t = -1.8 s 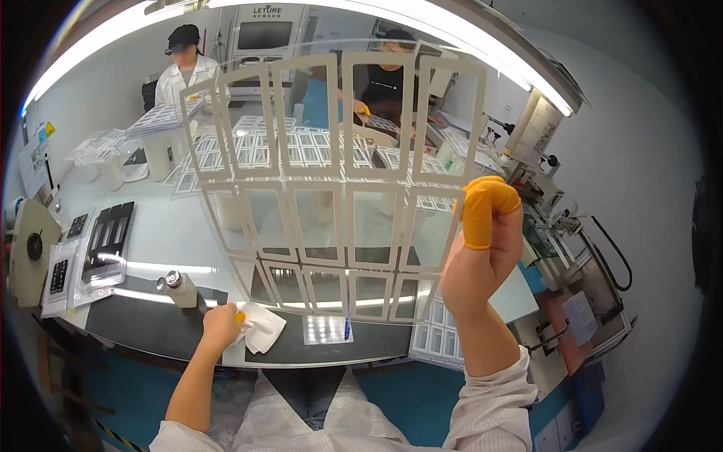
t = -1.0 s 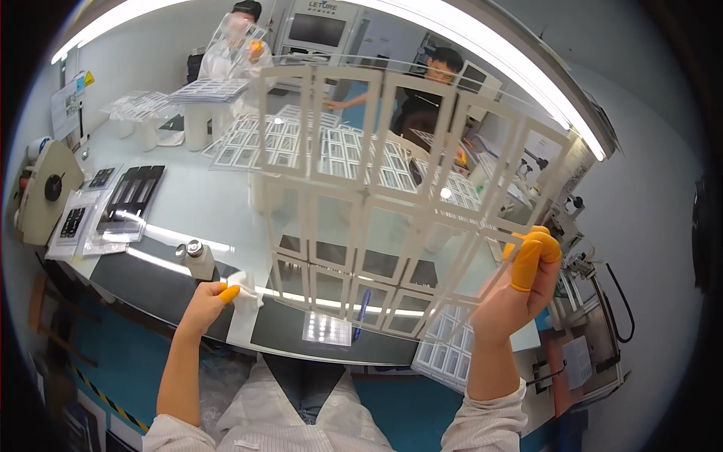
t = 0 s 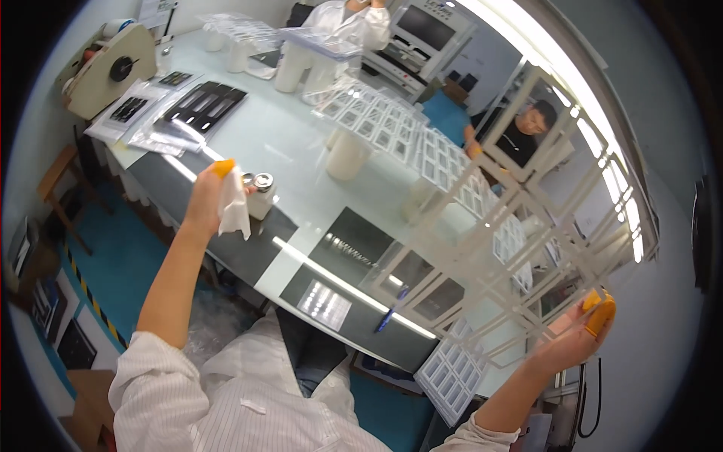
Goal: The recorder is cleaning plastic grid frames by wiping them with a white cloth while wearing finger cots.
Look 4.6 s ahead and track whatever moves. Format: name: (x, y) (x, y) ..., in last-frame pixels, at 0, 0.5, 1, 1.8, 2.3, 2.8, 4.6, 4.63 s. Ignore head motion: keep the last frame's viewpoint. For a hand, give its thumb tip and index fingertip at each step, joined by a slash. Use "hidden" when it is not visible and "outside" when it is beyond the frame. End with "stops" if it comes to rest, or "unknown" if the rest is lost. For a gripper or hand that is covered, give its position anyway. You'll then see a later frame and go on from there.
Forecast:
clear plastic sheet with white grid frames: (520, 232) (564, 207) (584, 209) (603, 213) (657, 188) (600, 136) (595, 163) (594, 160)
white cloth: (234, 207) (262, 192) (266, 177) (451, 269) (543, 307) (585, 287) (612, 253) (607, 259)
left hand: (229, 170)/(237, 165) (254, 196)/(258, 189) (255, 185)/(265, 175) (424, 269)/(451, 262) (515, 300)/(538, 305) (568, 278)/(589, 278) (548, 277)/(601, 271) (540, 285)/(592, 278)
right hand: (600, 311)/(607, 297) (638, 290)/(634, 284) (656, 307)/(651, 292) (678, 296)/(671, 293) unknown

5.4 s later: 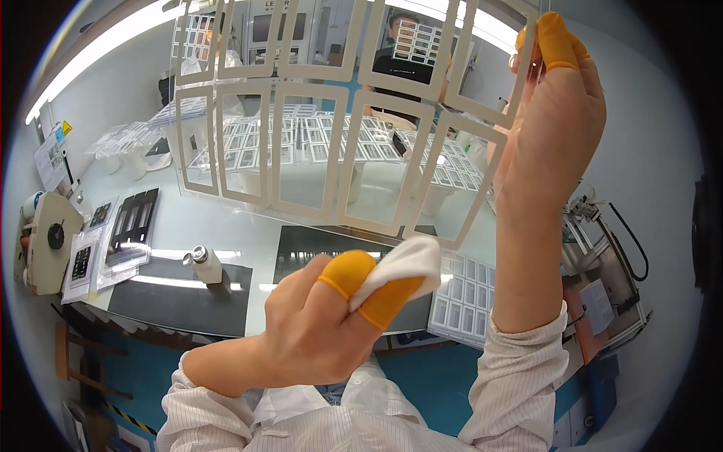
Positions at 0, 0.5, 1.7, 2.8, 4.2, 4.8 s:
clear plastic sheet with white grid frames: (339, 62) (345, 67) (324, 76) (351, 76) (365, 83) (371, 117)
white cloth: (404, 266) (418, 234) (398, 270) (412, 216) (369, 267) (295, 260)
left hand: (387, 299)/(402, 274) (388, 274)/(400, 247) (366, 281)/(389, 262) (366, 260)/(393, 227) (347, 302)/(356, 279) (284, 272)/(297, 255)
right hand: (547, 52)/(537, 34) (555, 52)/(542, 38) (547, 24)/(520, 19) (565, 67)/(554, 45) (559, 51)/(540, 50) (541, 91)/(538, 76)

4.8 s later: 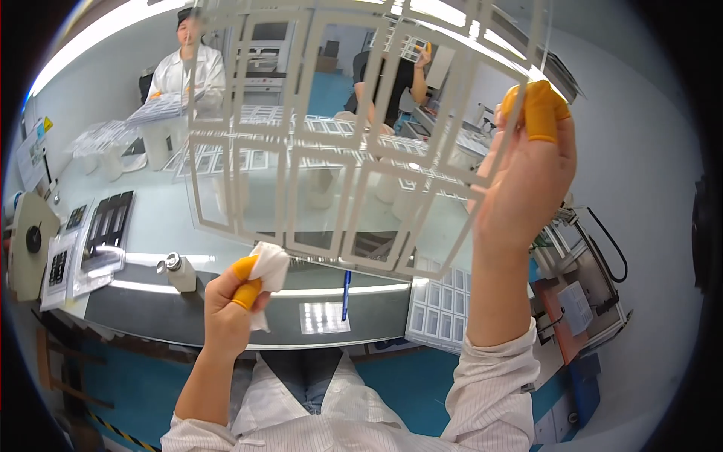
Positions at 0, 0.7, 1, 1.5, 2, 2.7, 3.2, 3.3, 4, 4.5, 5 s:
clear plastic sheet with white grid frames: (350, 124) (379, 145) (398, 168) (411, 194) (390, 207) (343, 136) (331, 146) stops
white cloth: (269, 271) (247, 257) (273, 284) (300, 271) (355, 282) (350, 160) (340, 182) (340, 181) (319, 218) (196, 245) (202, 258)
clear plastic sheet with white grid frames: (441, 310) (441, 310) (441, 310) (441, 310) (441, 310) (441, 310) (441, 310) (441, 310) (441, 310) (441, 310) (431, 285)
left hand: (258, 284)/(270, 266) (229, 267)/(238, 254) (282, 296)/(280, 285) (287, 285)/(285, 281) (355, 293)/(347, 289) (330, 148)/(332, 157) (329, 174)/(333, 177) (330, 173)/(334, 177) (317, 201)/(315, 215) (172, 256)/(169, 249) (172, 260)/(169, 246)
right hand: (532, 104)/(531, 88) (543, 177)/(537, 163) (535, 210)/(530, 198) (522, 233)/(522, 219) (442, 220)/(448, 221) (365, 366)/(366, 358) (362, 369)/(362, 362) (363, 366)/(364, 360) (411, 335)/(428, 316) (416, 330)/(426, 318) (436, 309)/(441, 305)

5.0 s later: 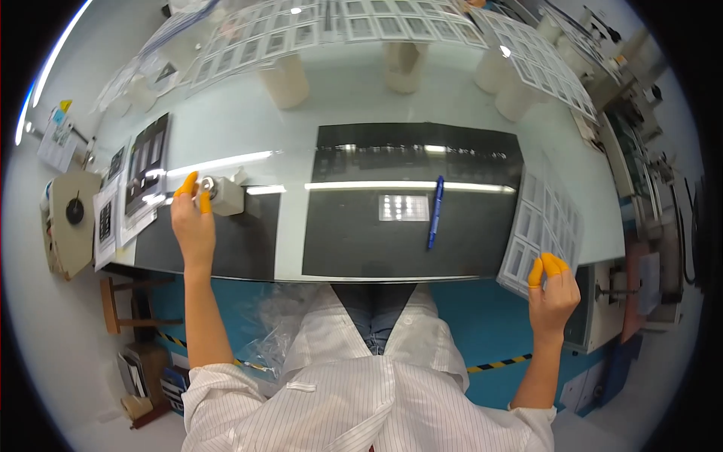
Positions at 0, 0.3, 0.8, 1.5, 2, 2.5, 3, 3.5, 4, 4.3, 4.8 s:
clear plastic sheet with white grid frames: (542, 235) (528, 242) (473, 270) (415, 259) (355, 304) (363, 302) (350, 286) (336, 269) (385, 201) (372, 205) (409, 226)
transparent protective film: hidden hidden hidden hidden hidden (363, 299) (337, 300) (303, 320) (242, 356) hidden hidden
left hand: (201, 193)/(195, 178) (188, 195)/(182, 176) (398, 266)/(411, 262) (314, 262)/(307, 232) (400, 242)/(411, 221) (395, 231)/(399, 221) (363, 310)/(343, 316) (322, 380)/(301, 387) (240, 377)/(233, 371) (271, 390)/(268, 383) (282, 324)/(284, 317)
right hand: (538, 263)/(545, 261) (471, 284)/(486, 292) (390, 347)/(403, 345) (480, 276)/(468, 259) (424, 305)/(420, 274) (421, 297)/(416, 271) (398, 287)/(392, 276) (404, 241)/(398, 235) (526, 174)/(507, 166) (509, 169)/(491, 161) (525, 204)/(510, 199)

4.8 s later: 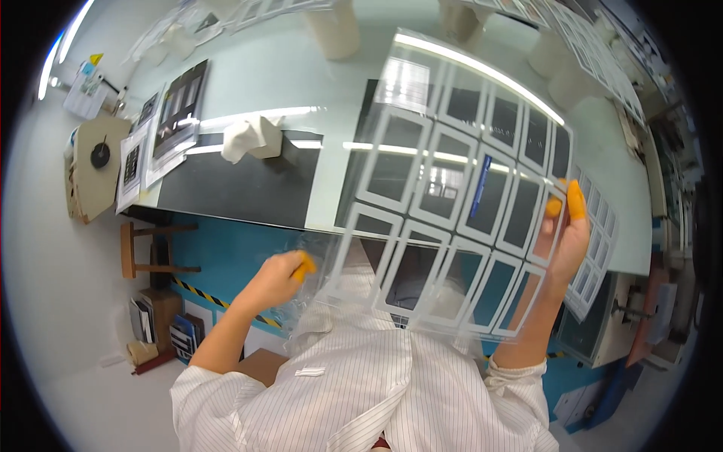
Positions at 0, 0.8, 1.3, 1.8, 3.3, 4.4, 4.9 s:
clear plastic sheet with white grid frames: (458, 192) (563, 116) (485, 239) (491, 276) hidden hidden hidden
transparent protective film: hidden hidden (492, 217) (484, 293) hidden hidden hidden
left hand: (306, 277)/(309, 270) (448, 280)/(410, 300) (424, 195)/(374, 145) (468, 169)/(477, 160) (271, 278)/(275, 288) (309, 303)/(308, 305) (275, 209)/(264, 199)
right hand: (578, 191)/(565, 182) (509, 167)/(572, 167) (594, 257)/(621, 269) (565, 273)/(586, 289) unknown

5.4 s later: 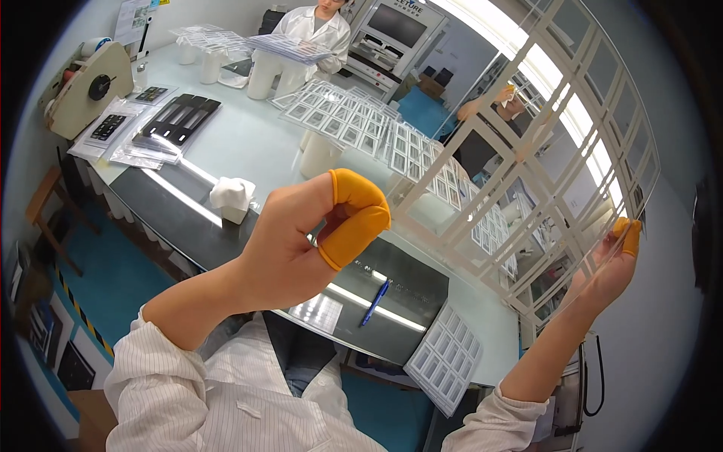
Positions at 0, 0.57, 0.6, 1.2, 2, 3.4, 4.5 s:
white cloth: (230, 193) (230, 193) (232, 193) (254, 185) (277, 205) (232, 194) (469, 208)
clear plastic sheet with white grid frames: (542, 175) (519, 191) (517, 191) (513, 190) (513, 201) (581, 195) (578, 189)
left hand: (373, 228)/(375, 209) (271, 190)/(265, 184) (257, 182)/(250, 175) (260, 176)/(258, 180) (284, 174)/(277, 179) (228, 198)/(232, 191) (473, 184)/(478, 199)
right hand: (633, 229)/(624, 221) (617, 241)/(615, 227) (616, 241)/(615, 227) (611, 244)/(614, 231) (612, 261)/(618, 247) (659, 253)/(650, 252) (661, 246)/(651, 242)

